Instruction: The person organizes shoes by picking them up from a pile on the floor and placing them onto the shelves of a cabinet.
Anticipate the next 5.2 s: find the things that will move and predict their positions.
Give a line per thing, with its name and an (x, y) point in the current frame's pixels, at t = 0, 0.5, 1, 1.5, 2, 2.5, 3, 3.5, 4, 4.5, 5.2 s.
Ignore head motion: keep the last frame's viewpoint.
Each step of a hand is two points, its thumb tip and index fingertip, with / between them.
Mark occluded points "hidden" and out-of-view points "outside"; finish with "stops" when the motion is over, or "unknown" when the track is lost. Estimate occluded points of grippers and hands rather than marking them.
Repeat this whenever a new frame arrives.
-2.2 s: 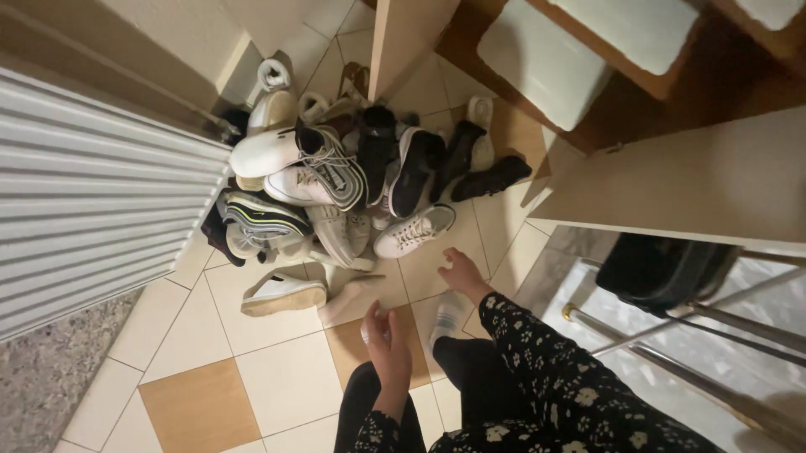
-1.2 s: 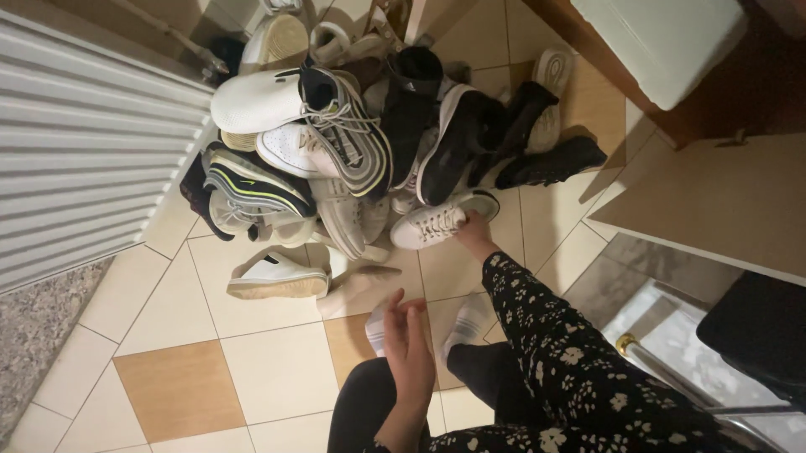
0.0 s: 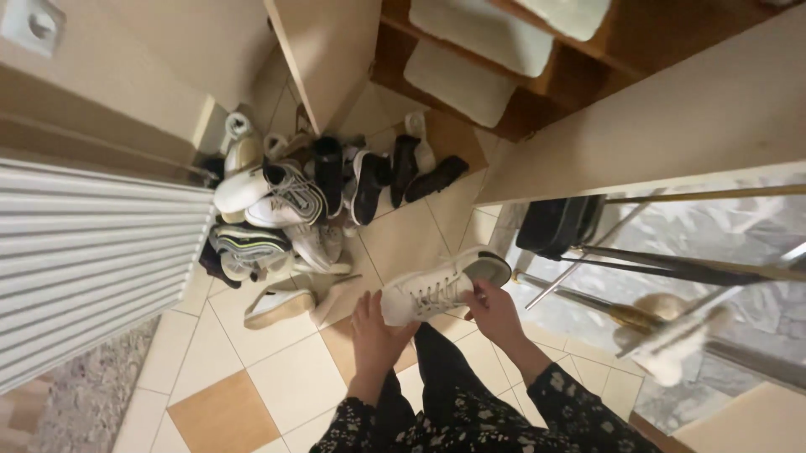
white lace-up sneaker with black heel tab: (441, 287) (497, 335) (570, 409) (651, 448) (738, 410) (775, 279) (701, 274) (678, 220) (654, 108) (610, 62) outside
left hand: (416, 325)/(379, 292) (453, 378)/(421, 307) (514, 450)/(483, 350) outside/(520, 371) outside/(576, 372) (708, 345)/(666, 283) (679, 218)/(674, 190) outside outside/(648, 1) outside outside
right hand: (465, 292)/(465, 294) (524, 339)/(527, 343) (597, 396)/(594, 369) outside outside/(593, 416) (709, 430)/(673, 331) (695, 411)/(666, 316) (682, 350)/(666, 266) (661, 252)/(642, 184) (635, 200)/(609, 147) (637, 110)/(602, 92)

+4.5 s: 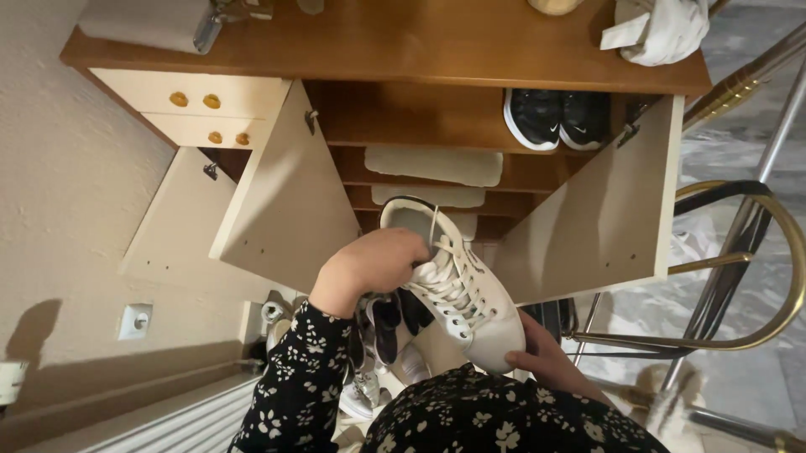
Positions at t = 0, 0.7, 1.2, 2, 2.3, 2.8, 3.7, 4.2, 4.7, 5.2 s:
white lace-up sneaker with black heel tab: (456, 283) (462, 231) (471, 187) (481, 169) (482, 165) (483, 157) (484, 144) (482, 141) (482, 142) (482, 148)
left hand: (404, 268)/(407, 274) (413, 220)/(412, 201) (485, 244)/(444, 209) (488, 216)/(457, 191) (485, 211)/(458, 185) (484, 198)/(459, 173) (484, 161)/(461, 136) (479, 144)/(461, 125) (481, 139)/(467, 127) (481, 140)/(465, 131)
right hand: (508, 356)/(497, 307) (489, 297)/(478, 275) (487, 242)/(480, 226) (487, 210)/(489, 204) (485, 202)/(487, 196) (486, 186)/(486, 182) (485, 146)/(485, 149) (485, 130)/(487, 139) (486, 108)/(486, 125) (489, 129)/(489, 143)

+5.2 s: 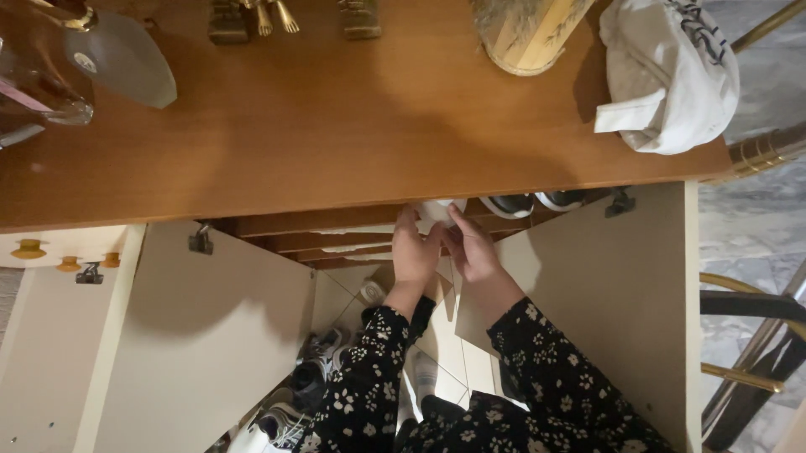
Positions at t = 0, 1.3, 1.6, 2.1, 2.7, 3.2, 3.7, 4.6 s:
white lace-up sneaker with black heel tab: (441, 209) (445, 176) (445, 176) (445, 176) (445, 176) (445, 176) hidden hidden
left hand: (442, 224)/(419, 210) (318, 402)/(291, 371) outside/(239, 443) outside outside outside outside outside
right hand: (449, 207)/(450, 216) (432, 352)/(435, 341) (414, 399)/(420, 381) outside/(408, 430) outside outside outside outside

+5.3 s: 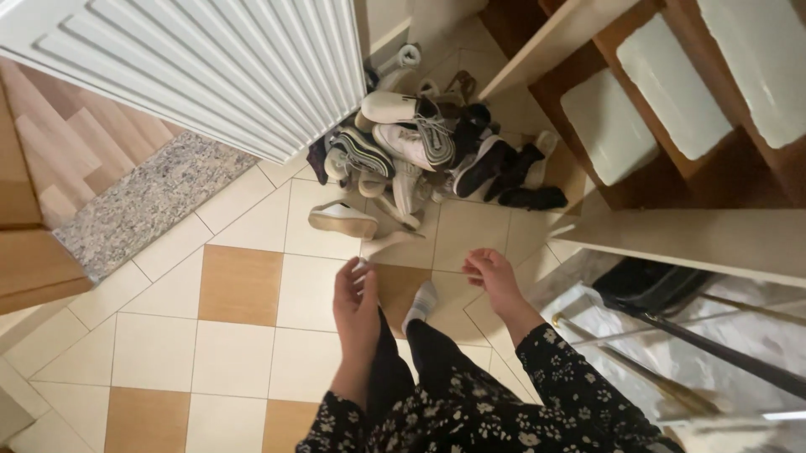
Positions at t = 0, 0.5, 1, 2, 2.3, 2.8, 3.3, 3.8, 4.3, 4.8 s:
white lace-up sneaker with black heel tab: (405, 189) (405, 189) (405, 189) (406, 189) (417, 212) (450, 236) (500, 254) (562, 276) (637, 301) (629, 341)
left hand: (372, 274)/(354, 257) (362, 251)/(351, 241) (365, 226)/(359, 220) (369, 220)/(363, 213) (361, 240)/(353, 234) (428, 257)/(407, 240) (488, 261)/(475, 236) (555, 292)/(548, 281) (619, 340)/(633, 326) outside
right hand: (469, 254)/(472, 255) (426, 217)/(425, 227) (416, 204)/(416, 208) (415, 203)/(411, 208) (423, 227)/(424, 229) (459, 269)/(465, 278) (506, 323)/(519, 310) (555, 368)/(573, 343) (612, 401)/(631, 374) (610, 436)/(639, 408)

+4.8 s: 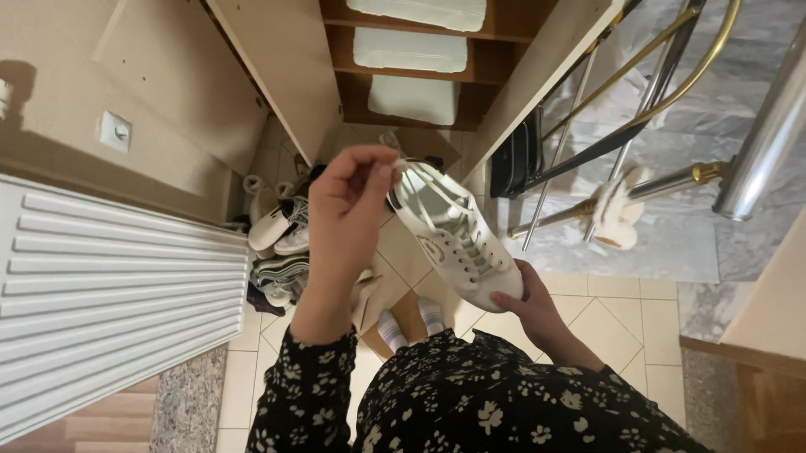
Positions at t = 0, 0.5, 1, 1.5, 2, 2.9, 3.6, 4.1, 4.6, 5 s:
white lace-up sneaker with black heel tab: (456, 237) (465, 244) (463, 252) (465, 240) (459, 246) (456, 198) (434, 208) (437, 170) (460, 6) outside
left hand: (387, 171)/(399, 159) (440, 217)/(446, 228) (443, 232)/(462, 231) (407, 217)/(395, 174) (431, 215)/(435, 209) (465, 236)/(398, 184) (434, 247)/(387, 166) (436, 194)/(395, 131) (460, 11)/outside outside
right hand: (494, 296)/(505, 262) (497, 306)/(509, 268) (495, 315)/(508, 275) (497, 308)/(509, 271) (490, 311)/(503, 272) (487, 281)/(500, 247) (446, 331)/(485, 218) (444, 291)/(475, 180) (473, 113)/(492, 33) (495, 13)/outside

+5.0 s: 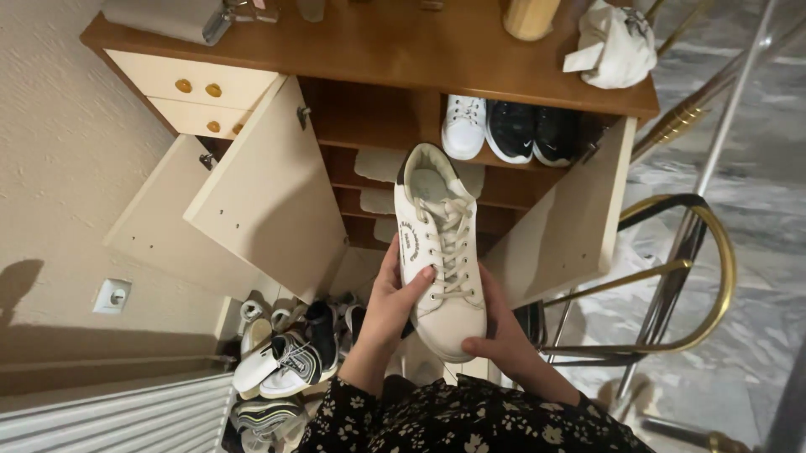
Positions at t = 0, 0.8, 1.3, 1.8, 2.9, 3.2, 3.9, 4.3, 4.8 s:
white lace-up sneaker with black heel tab: (441, 252) (415, 182) (416, 157) (414, 148) (408, 145) (407, 145) (410, 138) stops
left hand: (429, 269)/(406, 231) (406, 181)/(387, 175) (409, 146)/(394, 144) (406, 139)/(391, 143) (405, 162)/(398, 163) (408, 178)/(398, 171) (419, 158)/(392, 148) (420, 157)/(389, 144) (420, 139)/(393, 130)
right hand: (464, 344)/(467, 260) (428, 244)/(435, 223) (421, 204)/(433, 196) (413, 181)/(423, 177) (414, 181)/(427, 171) (431, 179)/(451, 170) (431, 168)/(444, 142) stops

